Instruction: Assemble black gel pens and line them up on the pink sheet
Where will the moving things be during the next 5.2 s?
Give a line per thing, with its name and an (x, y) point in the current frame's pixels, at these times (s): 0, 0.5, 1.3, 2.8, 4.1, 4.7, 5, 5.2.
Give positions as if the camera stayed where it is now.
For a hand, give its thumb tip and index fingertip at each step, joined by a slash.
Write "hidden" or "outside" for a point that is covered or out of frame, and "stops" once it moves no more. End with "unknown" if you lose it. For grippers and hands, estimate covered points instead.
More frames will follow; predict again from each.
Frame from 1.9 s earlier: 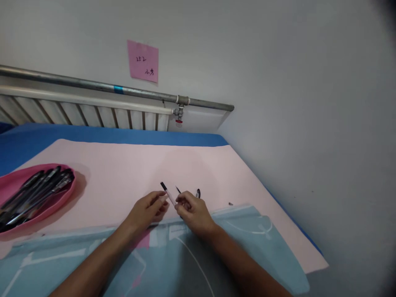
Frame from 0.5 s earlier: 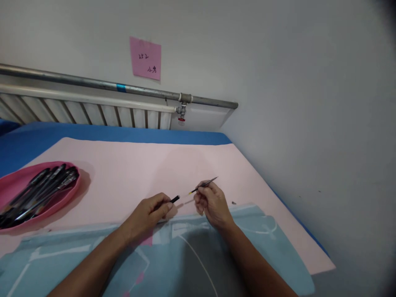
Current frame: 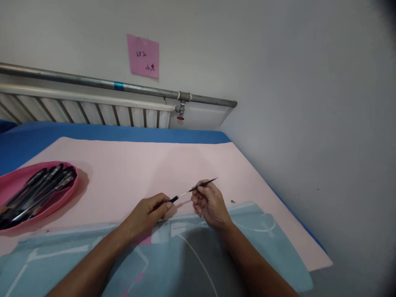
thin black ink refill: (202, 186) (201, 186) (185, 191) (180, 186) hidden hidden hidden hidden
small pen nose cone: (233, 201) (233, 201) (229, 195) (190, 177) (174, 194) (173, 199) stops
left hand: (171, 203)/(172, 212) (171, 205)/(173, 213) (170, 204)/(169, 213) (165, 199)/(164, 206) (166, 203)/(164, 211) (165, 205)/(165, 213) stops
right hand: (198, 187)/(199, 185) (198, 188)/(198, 186) (231, 198)/(229, 195) (196, 177)/(191, 175) (180, 195)/(177, 192) (178, 199)/(176, 198) stops

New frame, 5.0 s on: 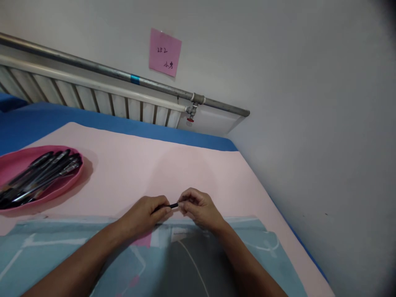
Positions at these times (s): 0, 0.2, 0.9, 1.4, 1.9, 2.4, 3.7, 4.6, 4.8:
right hand: (181, 204)/(180, 202) (181, 203)/(180, 203) (178, 202)/(176, 201) (177, 202)/(182, 214) (177, 202)/(180, 213) (178, 202)/(179, 209) (176, 207)/(177, 209) (176, 204)/(180, 214) (195, 187)/(194, 194)

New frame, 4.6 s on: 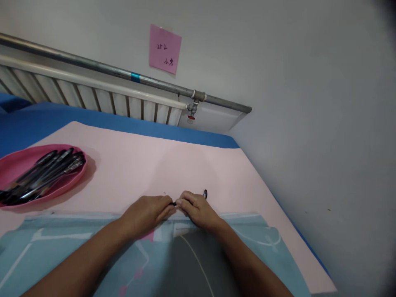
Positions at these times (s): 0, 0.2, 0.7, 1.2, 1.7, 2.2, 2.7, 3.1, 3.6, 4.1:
clear pen barrel with black grip: (172, 204) (172, 201) (169, 198) (170, 199) (168, 199) (169, 207) (167, 210) (167, 211) (168, 210) (168, 208)
clear pen cap with black clip: (205, 194) (205, 193) (203, 192) (193, 188) (181, 196) (180, 207) (174, 208) stops
left hand: (174, 207)/(170, 210) (173, 203)/(168, 209) (170, 200)/(167, 206) (171, 201)/(166, 208) (171, 201)/(166, 209) (173, 210)/(172, 214) (175, 213)/(170, 217) (175, 213)/(168, 219) (174, 212)/(168, 219) (174, 211)/(167, 215)
right hand: (178, 200)/(182, 209) (197, 184)/(196, 191) (203, 194)/(203, 192) (195, 185)/(199, 182) (184, 192)/(186, 192) (178, 208)/(173, 210) (176, 209)/(172, 210) (174, 208)/(176, 216) (173, 208)/(176, 215) (174, 206)/(174, 213)

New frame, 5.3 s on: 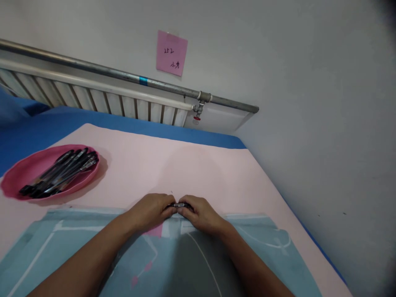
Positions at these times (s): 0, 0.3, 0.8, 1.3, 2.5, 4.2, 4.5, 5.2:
clear pen barrel with black grip: (171, 205) (171, 206) (172, 206) (171, 206) (171, 204) (98, 153) hidden hidden
clear pen cap with black clip: (181, 205) (181, 205) (180, 206) (181, 206) (182, 205) (101, 142) hidden hidden
left hand: (178, 208)/(174, 210) (177, 208)/(173, 210) (176, 209)/(172, 210) (174, 209)/(171, 210) (174, 207)/(172, 207) (103, 161)/(105, 155) unknown
right hand: (180, 208)/(179, 209) (182, 208)/(179, 209) (184, 208)/(180, 208) (184, 209)/(181, 210) (188, 210)/(188, 211) (187, 204)/(183, 207) stops

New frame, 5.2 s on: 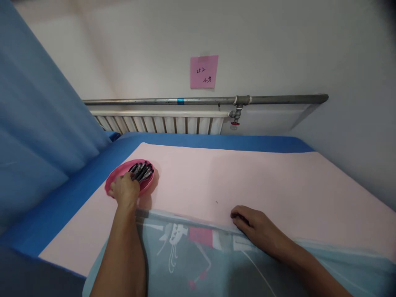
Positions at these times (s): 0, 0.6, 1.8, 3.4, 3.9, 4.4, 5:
left hand: (133, 180)/(133, 174) (156, 171)/(156, 167) (196, 178)/(193, 185) (173, 162)/(179, 178) (149, 170)/(149, 170) (142, 176)/(141, 176) (249, 182)/(247, 191)
right hand: (235, 217)/(233, 221) (238, 218)/(234, 221) (235, 189)/(236, 196) unknown

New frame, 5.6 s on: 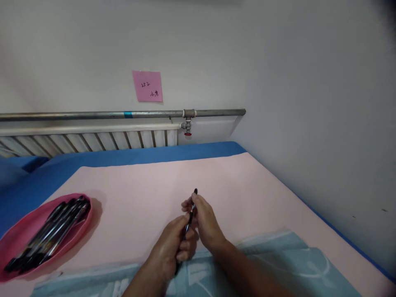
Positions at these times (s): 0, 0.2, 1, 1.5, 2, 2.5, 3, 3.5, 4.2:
black gel pen: (185, 231) (170, 228) (180, 219) (181, 223) (178, 233) (180, 223) stops
clear pen cap with black clip: (194, 201) (193, 204) (191, 216) (189, 225) stops
small pen nose cone: hidden (177, 201) (185, 207) (185, 207) (186, 208) (186, 207) (186, 208) (186, 209) (193, 199)
left hand: (190, 210)/(190, 224) (177, 208)/(180, 213) (186, 216)/(185, 220) (188, 213)/(183, 225) stops

